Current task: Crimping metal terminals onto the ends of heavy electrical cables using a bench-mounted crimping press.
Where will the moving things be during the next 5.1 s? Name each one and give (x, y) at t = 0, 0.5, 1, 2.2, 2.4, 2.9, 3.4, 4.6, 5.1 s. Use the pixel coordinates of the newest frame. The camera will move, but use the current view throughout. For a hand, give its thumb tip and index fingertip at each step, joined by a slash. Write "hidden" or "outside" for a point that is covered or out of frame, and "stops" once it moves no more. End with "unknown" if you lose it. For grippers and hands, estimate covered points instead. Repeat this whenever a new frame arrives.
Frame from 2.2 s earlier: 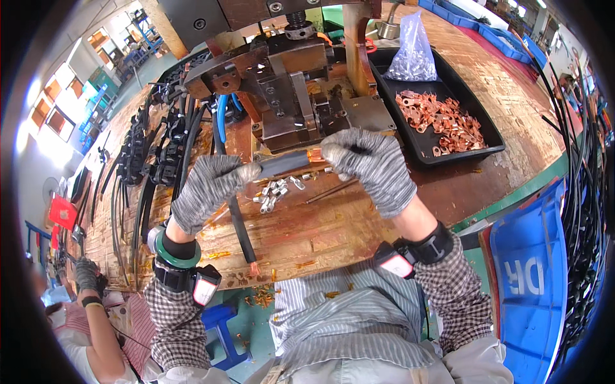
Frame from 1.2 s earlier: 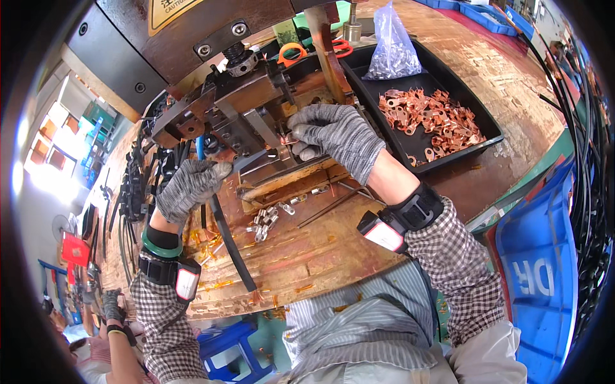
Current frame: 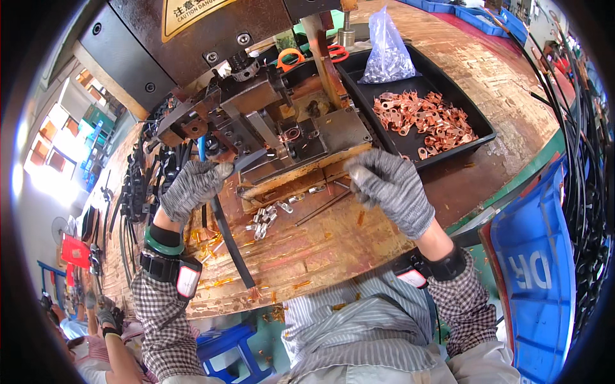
black cable assembly with round connector: (244, 161) (267, 268) (274, 259) (280, 272) (265, 274) (254, 265) (314, 281) hidden hidden
copper ring terminal: (290, 135) (318, 265) (321, 254) (364, 271) (363, 279) (367, 266) hidden hidden hidden
left hand: (227, 173)/(229, 179) (260, 271)/(242, 269) (266, 265)/(251, 265) (297, 281)/(281, 275) (297, 285)/(285, 276) (189, 276)/(168, 257) (238, 317)/(210, 296) unknown
right hand: (357, 169)/(351, 169) (334, 289)/(334, 274) (324, 302)/(323, 285) (351, 275)/(350, 284) (356, 282)/(360, 281) (356, 266)/(358, 264) (276, 339)/(258, 278) unknown

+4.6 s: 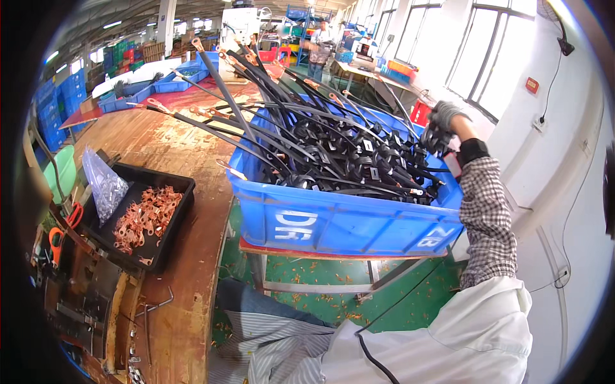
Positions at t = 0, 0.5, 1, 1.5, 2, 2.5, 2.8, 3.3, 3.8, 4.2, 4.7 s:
right hand: (429, 116)/(434, 119) (272, 253)/(260, 239) (193, 347)/(189, 342) (191, 347)/(188, 342) (187, 347)/(183, 342) outside outside outside outside/(204, 368) outside (152, 346)/(142, 338)

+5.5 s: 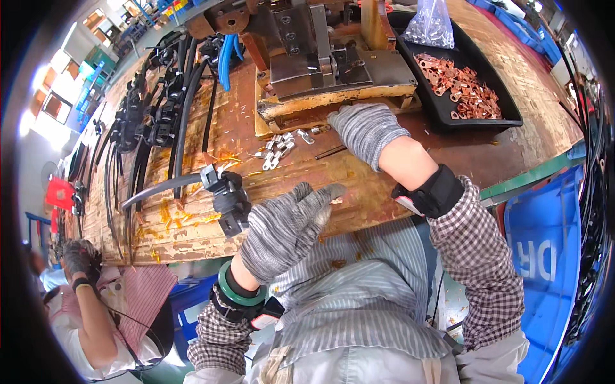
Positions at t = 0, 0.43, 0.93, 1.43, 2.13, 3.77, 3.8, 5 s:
black cable assembly with round connector: (216, 187) (216, 188) (219, 188) (218, 188) (212, 192) (195, 91) (196, 90) (187, 107)
small silver ring terminal: hidden (358, 173) (343, 198) (341, 201) (339, 210) (333, 67) (333, 65) (316, 67)
left hand: (319, 209)/(332, 189) (322, 212)/(326, 196) (322, 208)/(324, 192) (326, 216)/(329, 197) (321, 221)/(311, 191) (211, 102)/(193, 84) (209, 99)/(194, 84) (203, 117)/(183, 93)
right hand: (344, 121)/(342, 119) (364, 178)/(357, 172) (357, 197)/(348, 194) (356, 196)/(344, 192) (349, 205)/(345, 199) (353, 64)/(347, 59) (352, 62)/(345, 57) (371, 79)/(370, 79)

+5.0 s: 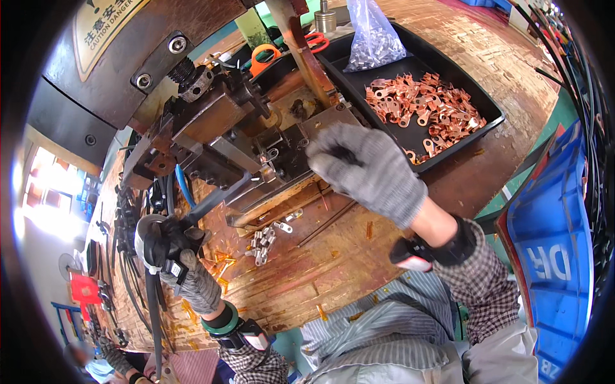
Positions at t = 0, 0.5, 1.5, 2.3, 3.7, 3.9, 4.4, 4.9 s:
black cable assembly with round connector: (169, 240) (170, 238) (280, 318) (255, 304) (241, 302) stops
copper ring terminal: hidden hidden hidden hidden hidden hidden (408, 66) (365, 231)
left hand: (185, 249)/(161, 224) (181, 247)/(165, 232) (214, 325)/(205, 308) (352, 286)/(349, 272) (319, 258)/(327, 253) (319, 258)/(326, 254) (320, 257)/(329, 250) (324, 262)/(328, 256)
right hand: (319, 166)/(321, 160) (374, 226)/(375, 218) (363, 313)/(357, 294) (369, 280)/(369, 270) (411, 110)/(407, 101) (404, 117)/(398, 100) (412, 77)/(408, 68) (372, 232)/(369, 222)

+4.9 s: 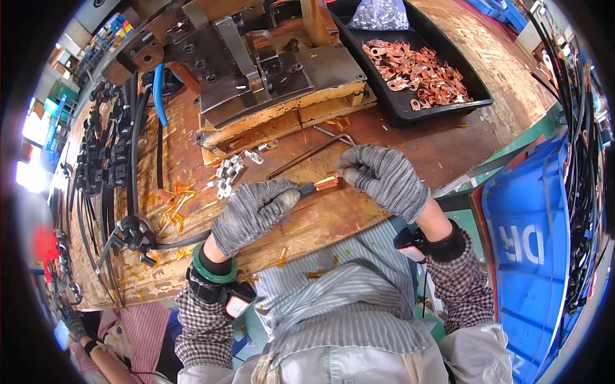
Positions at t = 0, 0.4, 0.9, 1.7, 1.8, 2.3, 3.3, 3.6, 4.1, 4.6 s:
black cable assembly with round connector: (197, 239) (198, 239) (203, 241) (226, 233) (218, 223) (179, 177) (153, 139) (150, 133) (149, 130) (148, 143)
copper ring terminal: (338, 174) (335, 184) (321, 187) (334, 191) (333, 197) (315, 156) (268, 89) (263, 80) (262, 70) (254, 89)
left hand: (291, 199)/(296, 196) (294, 200)/(298, 194) (293, 209)/(289, 189) (128, 247)/(125, 240) (110, 262)/(108, 245) (81, 238)/(79, 196) (76, 233)/(69, 205) (74, 233)/(67, 205) (73, 230)/(70, 197) (71, 236)/(68, 206)
right hand: (346, 175)/(343, 166) (346, 180)/(337, 176) (334, 183)/(335, 181) (343, 187)/(343, 183) (343, 191)/(342, 186) (329, 160)/(328, 153) (289, 80)/(281, 73) (279, 69)/(273, 65) (273, 64)/(268, 61) (294, 56)/(291, 56)

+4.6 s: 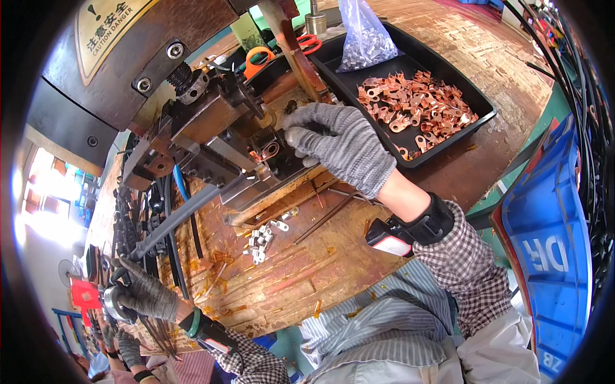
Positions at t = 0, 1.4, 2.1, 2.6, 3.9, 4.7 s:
black cable assembly with round connector: (181, 215) (181, 211) (209, 244) (236, 261) (340, 278) hidden
copper ring terminal: (269, 151) (275, 140) (341, 220) (393, 257) (521, 251) hidden
left hand: (121, 299)/(113, 274) (127, 299)/(117, 271) (131, 294)/(121, 261) (131, 286)/(127, 256) (155, 334)/(149, 284) outside/(410, 316)
right hand: (291, 134)/(289, 132) (351, 218)/(346, 214) (309, 219)/(302, 224) (402, 233)/(356, 250) (272, 351)/(251, 300) unknown

